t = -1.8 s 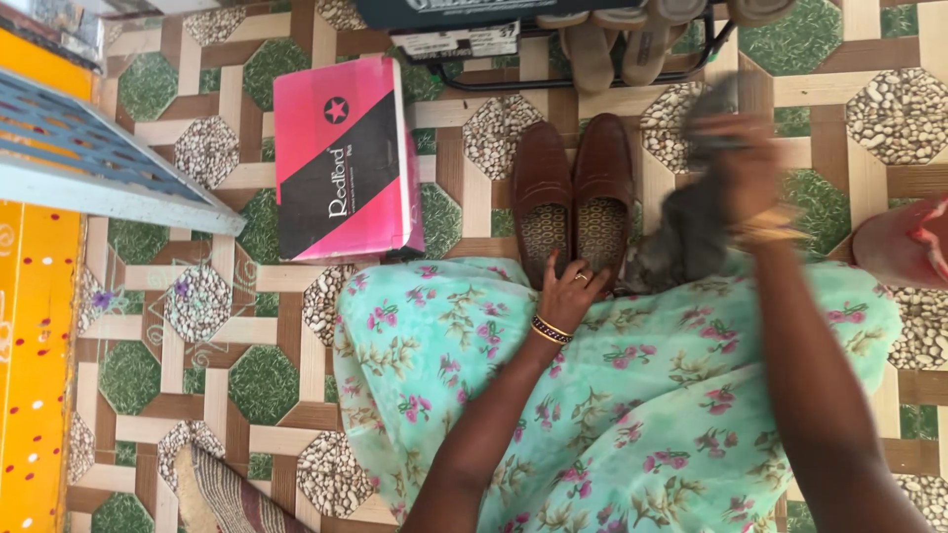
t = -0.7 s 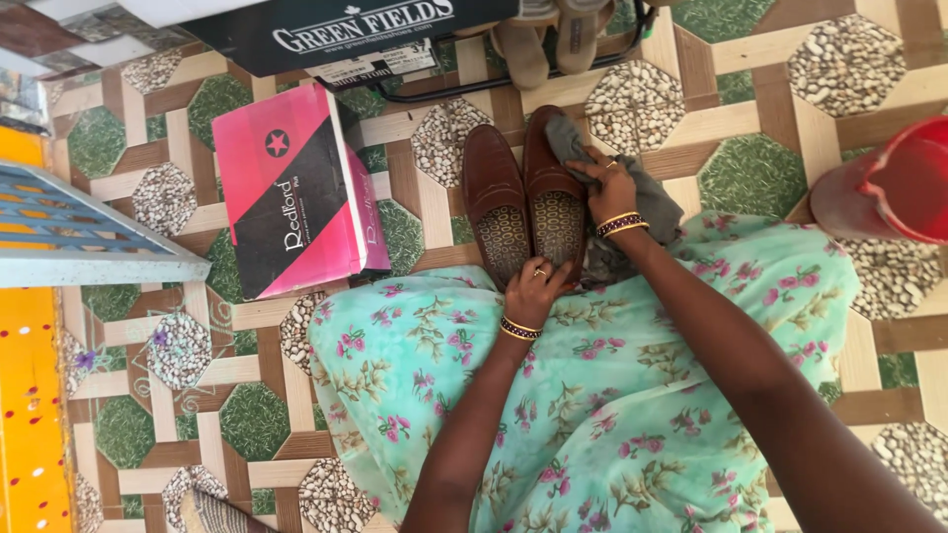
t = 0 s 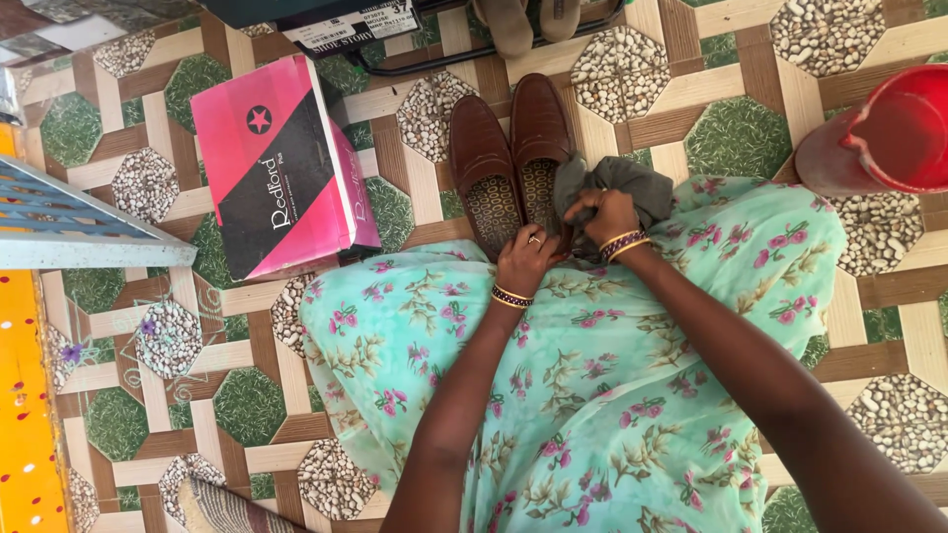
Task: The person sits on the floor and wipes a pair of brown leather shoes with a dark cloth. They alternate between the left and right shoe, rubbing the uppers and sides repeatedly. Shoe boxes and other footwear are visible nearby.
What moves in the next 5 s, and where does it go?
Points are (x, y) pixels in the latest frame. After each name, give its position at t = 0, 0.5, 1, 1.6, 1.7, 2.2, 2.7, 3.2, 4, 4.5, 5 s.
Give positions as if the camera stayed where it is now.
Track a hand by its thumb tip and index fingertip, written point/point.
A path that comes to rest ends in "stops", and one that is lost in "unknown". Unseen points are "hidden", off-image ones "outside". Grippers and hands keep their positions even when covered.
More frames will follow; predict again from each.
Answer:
brown leather loafer: (484, 175) (484, 175) (484, 175) (484, 175) (484, 175) (484, 175) (484, 175) (475, 170) (432, 173) (427, 187) (453, 181)
brown leather loafer: (542, 160) (552, 162) (554, 172) (509, 160) stops
dark grey cloth: (619, 192) (623, 202) (624, 203) (619, 209) (615, 204) (603, 211) (595, 214) (591, 216) (543, 208) (544, 222) (568, 209)
left hand: (558, 259)/(554, 240) (558, 260)/(550, 242) (544, 249)/(550, 240) (549, 300)/(539, 266) (544, 300)/(524, 269) (520, 275)/(509, 279) (477, 254)/(468, 247) (466, 234)/(450, 212) (448, 237)/(448, 221) (416, 210)/(430, 198) (404, 189)/(437, 181)
right hand: (589, 221)/(570, 209) (585, 257)/(579, 257) (569, 255)/(575, 247) (603, 266)/(582, 270) (572, 264)/(558, 265) (564, 288)/(549, 283) (519, 287)/(514, 275) (538, 295)/(529, 280) (448, 204)/(430, 166) (473, 269)/(454, 237) (523, 263)/(503, 222)

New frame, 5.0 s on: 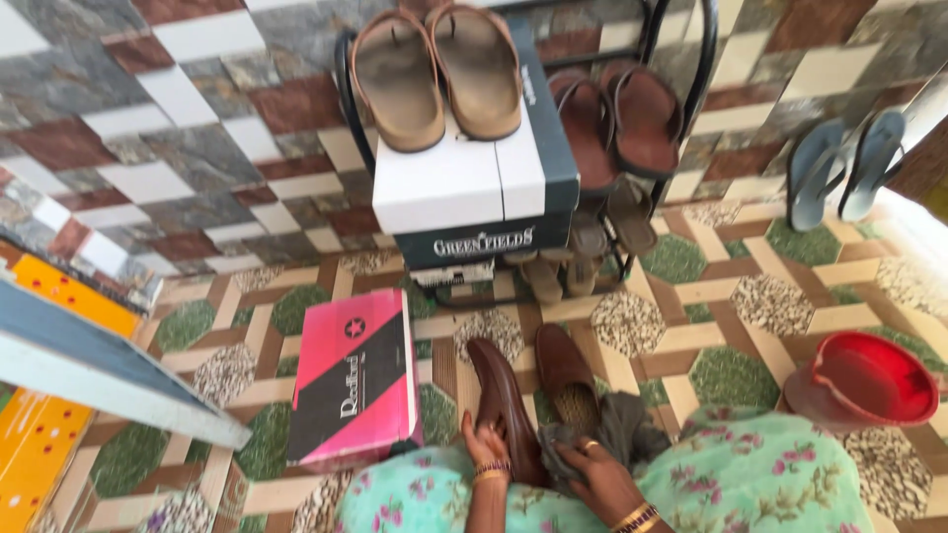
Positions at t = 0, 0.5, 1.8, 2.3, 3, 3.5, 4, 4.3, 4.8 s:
brown leather loafer: (505, 407) (517, 392) (528, 401) (532, 409) (528, 412) (526, 407) (505, 400) (506, 418) (518, 407)
dark grey cloth: (610, 432) (605, 427) (604, 420) (608, 434) (595, 403) (585, 419) (574, 426) (580, 405) (584, 417)
left hand: (467, 407)/(493, 405) (499, 410)/(524, 404) (497, 413)/(520, 400) (496, 412)/(528, 408) (517, 421)/(528, 405) (483, 426)/(515, 411) (478, 421)/(509, 412) (514, 414)/(526, 416) (527, 422)/(528, 408)
right hand: (573, 482)/(555, 440) (526, 450)/(519, 423) (515, 422)/(512, 406) (550, 489)/(536, 464) (536, 384)/(522, 361) (525, 446)/(513, 430) (577, 436)/(567, 418) (561, 389)/(551, 374) (519, 441)/(503, 443)

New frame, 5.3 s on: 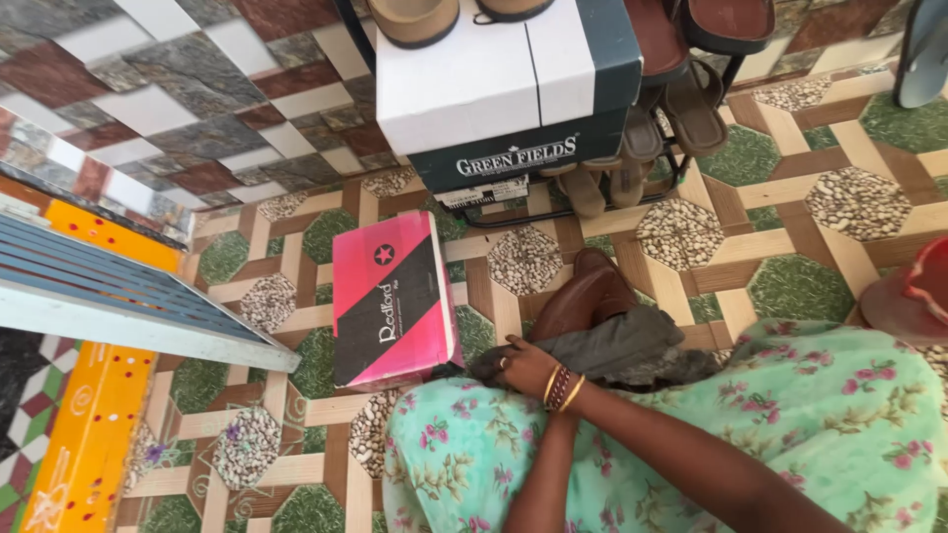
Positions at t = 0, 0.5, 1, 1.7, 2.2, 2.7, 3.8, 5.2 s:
brown leather loafer: (560, 318) (554, 324) (508, 320) (518, 326) (540, 312) stops
brown leather loafer: (607, 281) (607, 281) (607, 281) (607, 281) (607, 281) (607, 312) (612, 337) (633, 365)
dark grey cloth: (610, 349) (626, 349) (643, 335) (632, 345) (634, 366) (707, 322) (711, 334) (703, 348)
left hand: (575, 342)/(570, 327) (566, 340)/(559, 326) (510, 331)/(495, 321) (520, 338)/(524, 325) (522, 329)/(530, 321) (609, 308)/(625, 309) (605, 336)/(599, 330) (631, 367)/(626, 343)
right hand: (511, 383)/(502, 382) (575, 333)/(548, 328) (637, 279)/(631, 257) (546, 316)/(537, 298) (642, 395)/(630, 390) (670, 272)/(670, 273) (648, 343)/(662, 345) (624, 325)/(616, 294)

